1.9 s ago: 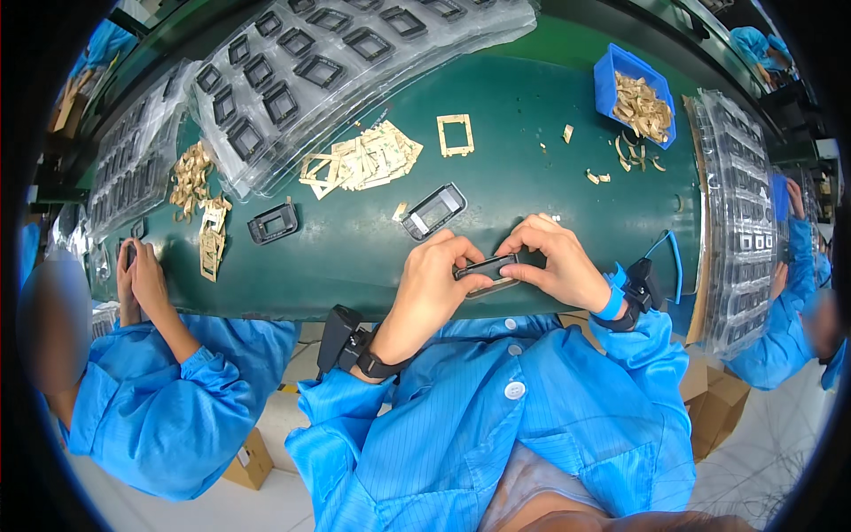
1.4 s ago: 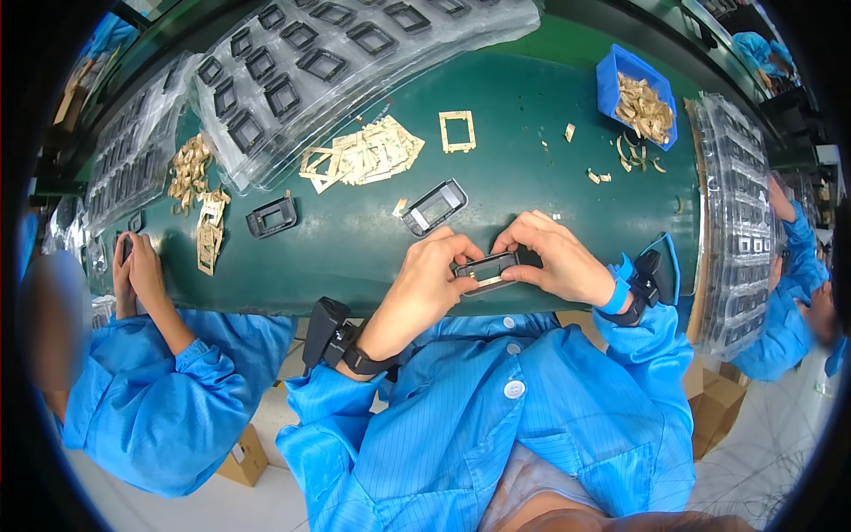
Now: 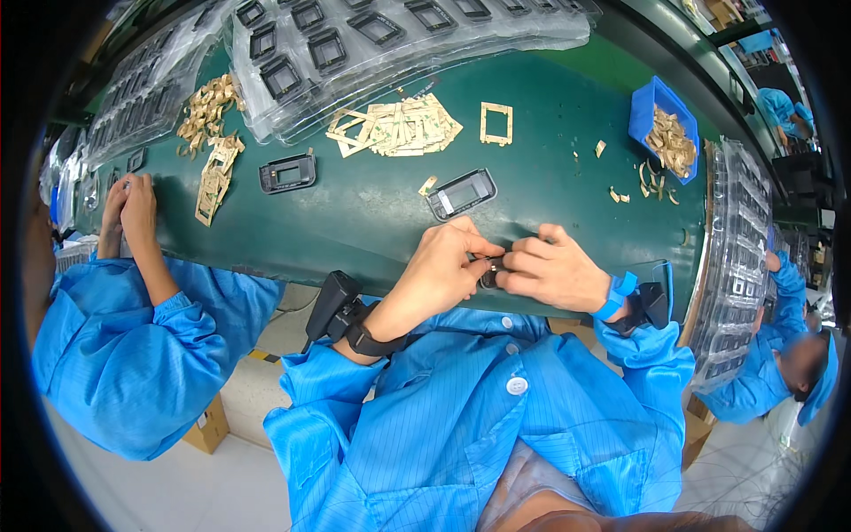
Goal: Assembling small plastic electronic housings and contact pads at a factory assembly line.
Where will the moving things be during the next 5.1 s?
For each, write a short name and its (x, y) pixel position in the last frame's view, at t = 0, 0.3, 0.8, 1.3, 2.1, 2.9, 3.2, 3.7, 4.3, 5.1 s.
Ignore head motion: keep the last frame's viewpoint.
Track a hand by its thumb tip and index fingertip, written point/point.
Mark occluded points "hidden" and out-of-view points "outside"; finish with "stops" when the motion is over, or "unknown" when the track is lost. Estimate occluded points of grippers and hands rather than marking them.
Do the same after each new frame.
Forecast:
black plastic housing: (491, 273) (511, 269) (506, 269) (506, 270) (500, 268) (500, 265) (500, 267) (498, 268) (522, 218) (522, 207)
black plastic housing with silver insert: (461, 194) (461, 194) (461, 194) (461, 194) (461, 194) (461, 194) (461, 194) (461, 194) (480, 197) outside
left hand: (483, 262)/(498, 250) (485, 263)/(500, 248) (493, 297)/(496, 270) (495, 294)/(497, 276) (487, 292)/(484, 283) (488, 289)/(481, 280) (488, 289)/(490, 280) (487, 291)/(486, 264) (487, 263)/(486, 227) (368, 45)/(378, 35)
right hand: (515, 278)/(503, 277) (600, 227)/(591, 225) (701, 162)/(711, 158) (543, 280)/(549, 264) (532, 288)/(527, 278) (536, 284)/(525, 273) (528, 289)/(520, 278) (519, 291)/(521, 250) (526, 259)/(530, 227) (517, 238)/(529, 208)

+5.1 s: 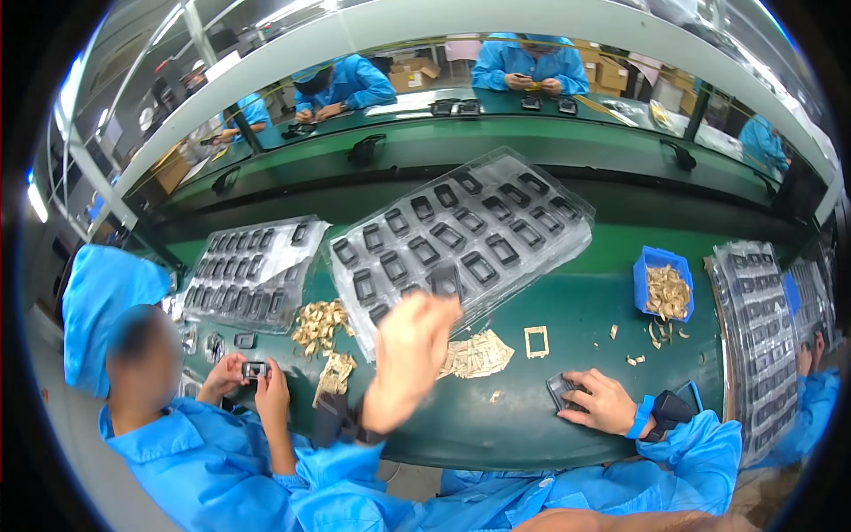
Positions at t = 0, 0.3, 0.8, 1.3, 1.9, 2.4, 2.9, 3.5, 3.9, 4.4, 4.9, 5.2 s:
black plastic housing: (562, 392) (575, 346) hidden hidden hidden hidden hidden hidden hidden hidden hidden hidden
black plastic housing with silver insert: (445, 282) (468, 156) hidden hidden hidden hidden hidden hidden hidden hidden hidden hidden
black plastic housing: hidden hidden hidden hidden (433, 403) (450, 413) (508, 421) (506, 418) (506, 420) (503, 418) (507, 416) (510, 417)
left hand: (448, 316)/(454, 310) (482, 163)/(481, 166) (500, 186)/(496, 183) (582, 166)/(579, 147) (423, 433)/(401, 406) (455, 427)/(435, 404) (508, 438)/(504, 420) (513, 431)/(510, 414) (510, 427)/(511, 415) (508, 425)/(508, 415) (510, 430)/(511, 426) (509, 432)/(512, 430)
right hand: (562, 415)/(568, 392) (586, 365)/(590, 358) (515, 159)/(518, 162) (441, 210)/(446, 169) (458, 415)/(437, 381) (474, 417)/(447, 388) (532, 428)/(529, 415) (529, 420)/(527, 411) (525, 421)/(523, 412) (527, 418)/(522, 410) (531, 426)/(521, 394) (532, 426)/(523, 396)

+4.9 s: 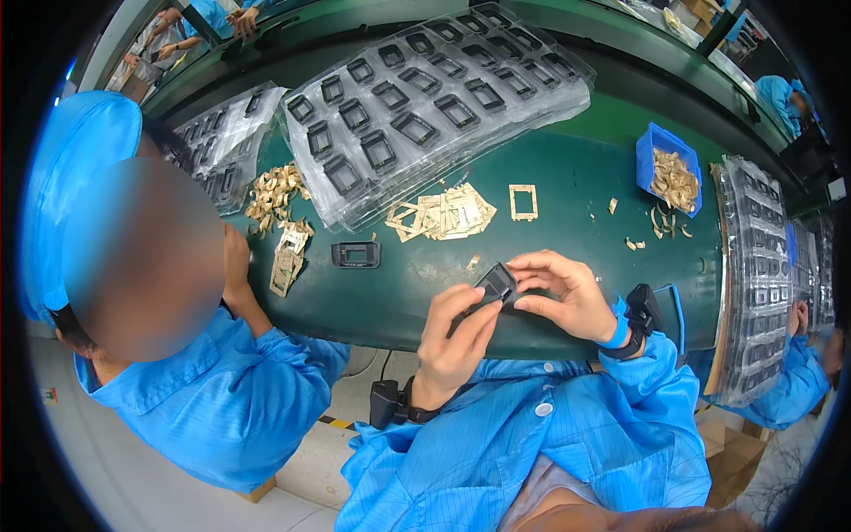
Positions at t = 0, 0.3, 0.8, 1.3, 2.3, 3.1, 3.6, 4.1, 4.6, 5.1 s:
black plastic housing: (489, 290) (493, 291) (497, 300) (500, 304) (515, 314) (518, 315) (520, 316) (526, 307) stops
left hand: (492, 307)/(495, 302) (491, 310)/(496, 307) (506, 316)/(492, 301) (511, 320)/(489, 296) (522, 333)/(515, 307) (524, 329)/(517, 304) (523, 328)/(516, 303) (525, 310)/(519, 300) (524, 301)/(519, 297) (528, 311)/(522, 295)
right hand: (518, 304)/(507, 262) (518, 305)/(509, 266) (525, 298)/(516, 270) (532, 304)/(523, 276) (537, 305)/(534, 295) (536, 302)/(535, 294) (534, 304)/(537, 294) (541, 308)/(538, 294) (542, 308)/(539, 292) (537, 301)/(540, 294)

